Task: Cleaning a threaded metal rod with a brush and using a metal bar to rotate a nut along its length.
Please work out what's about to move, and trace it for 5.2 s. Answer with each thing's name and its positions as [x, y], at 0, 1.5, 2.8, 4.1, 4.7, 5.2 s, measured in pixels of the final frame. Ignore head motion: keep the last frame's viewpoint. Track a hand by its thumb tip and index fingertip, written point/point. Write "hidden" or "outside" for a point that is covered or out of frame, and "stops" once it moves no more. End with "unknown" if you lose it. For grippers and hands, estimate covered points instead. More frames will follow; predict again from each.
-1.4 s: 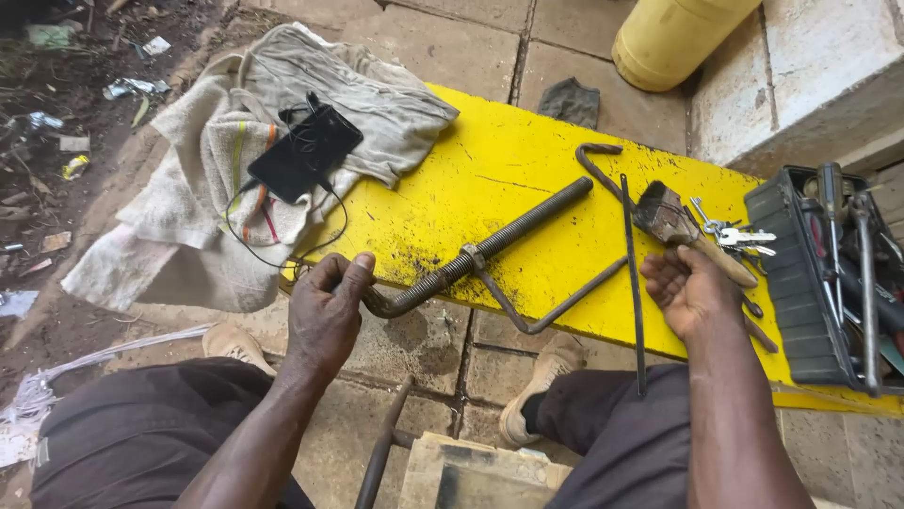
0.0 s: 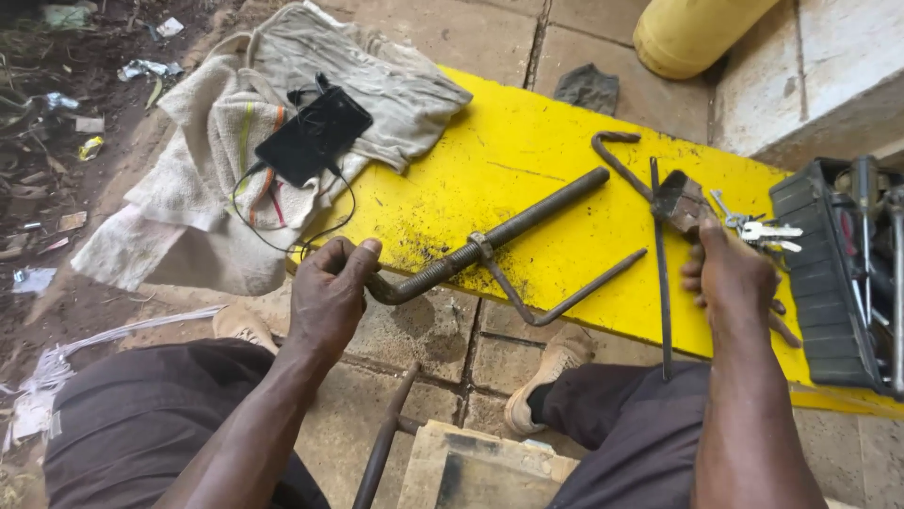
wooden-handled paintbrush: [695, 219] [567, 265] [545, 337] [581, 259] [512, 291] [537, 339]
left hand: [375, 243]/[372, 275] [395, 267]/[378, 266] [368, 250]/[362, 262] [430, 341]/[426, 333] [435, 333]/[417, 334] [429, 333]/[420, 314]
right hand: [708, 224]/[694, 254] [545, 263]/[552, 261] [523, 328]/[519, 314] [580, 244]/[579, 241] [486, 281]/[500, 309] [514, 329]/[516, 335]

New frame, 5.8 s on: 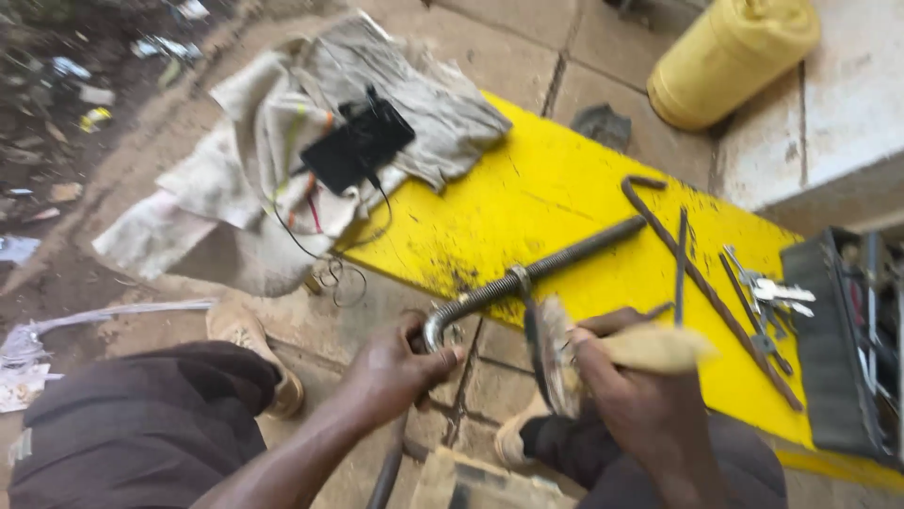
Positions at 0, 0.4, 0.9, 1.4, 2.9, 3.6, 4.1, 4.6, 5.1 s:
threaded hook rod with nut and bent handle: [518, 279] [515, 275] [505, 276] [510, 275] [495, 276] [496, 277] [500, 276] [492, 271] [489, 274]
wooden-handled paintbrush: [600, 353] [588, 373] [589, 269] [604, 289] [567, 349] [807, 302] [756, 326] stops
thin flat metal blade: [679, 283] [679, 283] [679, 283] [679, 283] [679, 283] [679, 283] [679, 283] [691, 296] [644, 251]
left hand: [455, 358]/[440, 353] [457, 351]/[435, 328] [459, 353]/[443, 318] [450, 371]/[439, 304] [427, 331]/[430, 365] [432, 332]/[431, 362] [446, 341]/[437, 358] [447, 347]/[427, 351] [437, 347]/[429, 345]
right hand: [577, 339]/[579, 337] [569, 357]/[570, 362] [577, 252]/[578, 243] [601, 273]/[600, 270] [539, 349]/[539, 337] [837, 299]/[836, 301] [692, 340]/[702, 340] [676, 324]/[685, 321] [635, 304]/[633, 297]

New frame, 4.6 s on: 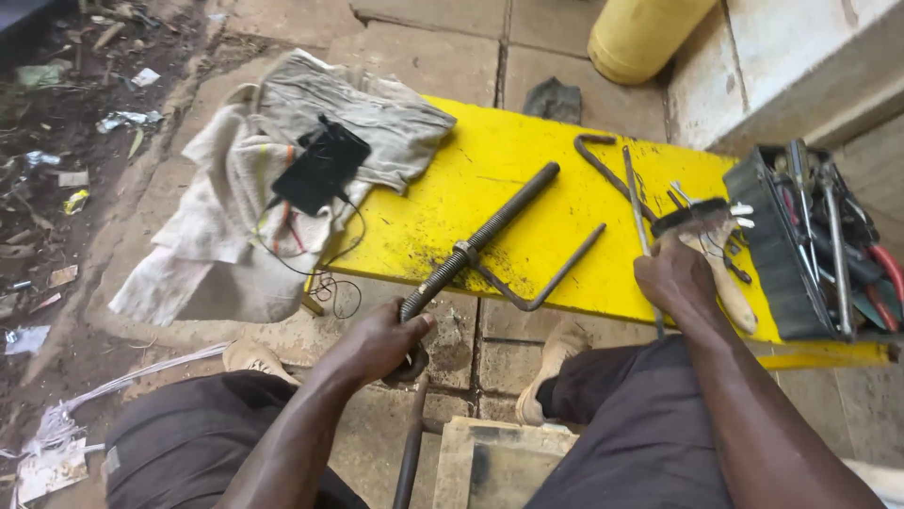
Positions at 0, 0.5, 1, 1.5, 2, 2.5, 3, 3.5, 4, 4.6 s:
threaded hook rod with nut and bent handle: [465, 253] [461, 255] [458, 215] [454, 190] [451, 185] [449, 166] [449, 166] [447, 175] stops
wooden-handled paintbrush: [709, 247] [709, 247] [709, 247] [706, 246] [697, 221] [546, 287] [509, 247] [459, 273] [417, 308] [423, 368]
thin flat metal blade: [640, 233] [585, 203] [640, 239] [640, 250] stops
left hand: [439, 328]/[424, 336] [429, 329]/[423, 330] [415, 277]/[407, 276] [405, 240]/[400, 246] [400, 221]/[405, 232] [379, 199]/[403, 196] [393, 214]/[405, 182] [394, 233]/[403, 194] stops
right hand: [639, 263]/[650, 259] [594, 252]/[594, 248] [676, 276]/[676, 259] [713, 304]/[742, 275] [751, 264]/[760, 225] [552, 306]/[561, 277] [510, 256]/[513, 239] [457, 285]/[463, 263] [430, 314]/[429, 310] [417, 372]/[423, 370]

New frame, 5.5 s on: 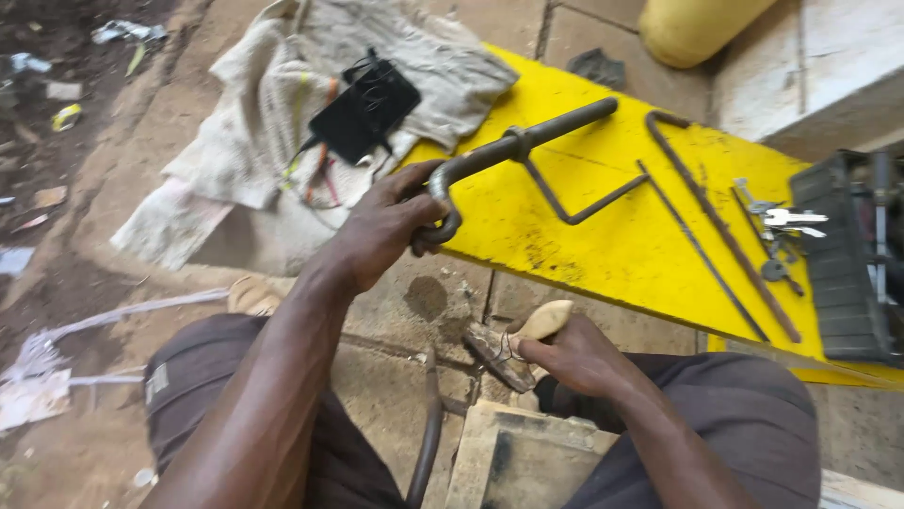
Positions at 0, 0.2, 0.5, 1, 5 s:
threaded hook rod with nut and bent handle: [516, 144] [520, 148] [518, 171] [473, 270] [515, 243]
wooden-handled paintbrush: [516, 344] [607, 331] [786, 244] stops
left hand: [446, 208]/[454, 168] [448, 220]/[458, 187] [460, 245]/[448, 221] [429, 380]/[418, 332] unknown
right hand: [514, 350]/[517, 346] [620, 320]/[608, 320] [825, 249]/[797, 248] [757, 260]/[754, 262] [539, 281]/[569, 289]

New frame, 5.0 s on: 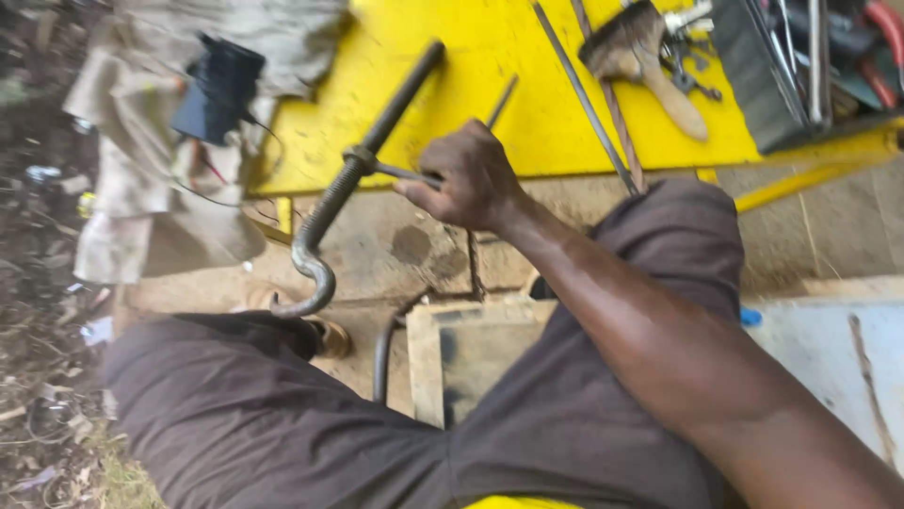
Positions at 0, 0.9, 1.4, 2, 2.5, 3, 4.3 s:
threaded hook rod with nut and bent handle: [359, 161] [326, 215] [331, 209] [334, 204] [349, 205] [370, 207] [355, 245]
right hand: [396, 187]/[436, 185] [380, 243]/[427, 255] [370, 245]/[420, 252] [377, 241]/[425, 249] [392, 237]/[433, 244] [404, 240]/[447, 245] [389, 264]/[441, 269]

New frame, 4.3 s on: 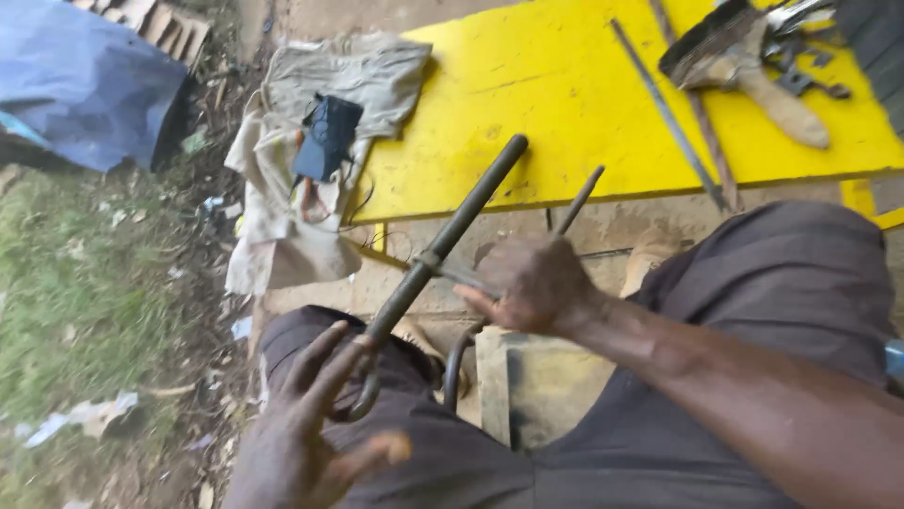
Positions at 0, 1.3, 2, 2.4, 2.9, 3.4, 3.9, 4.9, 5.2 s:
threaded hook rod with nut and bent handle: [427, 264] [418, 263] [424, 261] [425, 262] [424, 250] [428, 261] [420, 244] [426, 234] [438, 237]
left hand: [368, 392]/[365, 334] [337, 342]/[379, 339] [365, 367]/[382, 342] [313, 341]/[376, 341] [320, 363]/[409, 325] [388, 377]/[390, 328] [289, 319]/[330, 324] [287, 313]/[316, 307] [384, 347]/[376, 322]
right hand: [459, 282]/[508, 288] [453, 293]/[497, 287] [456, 288]/[502, 282] [462, 285]/[500, 274] [460, 272]/[496, 267] [452, 291]/[503, 283] [450, 267]/[507, 270] [453, 269]/[510, 272] [467, 262]/[518, 268]

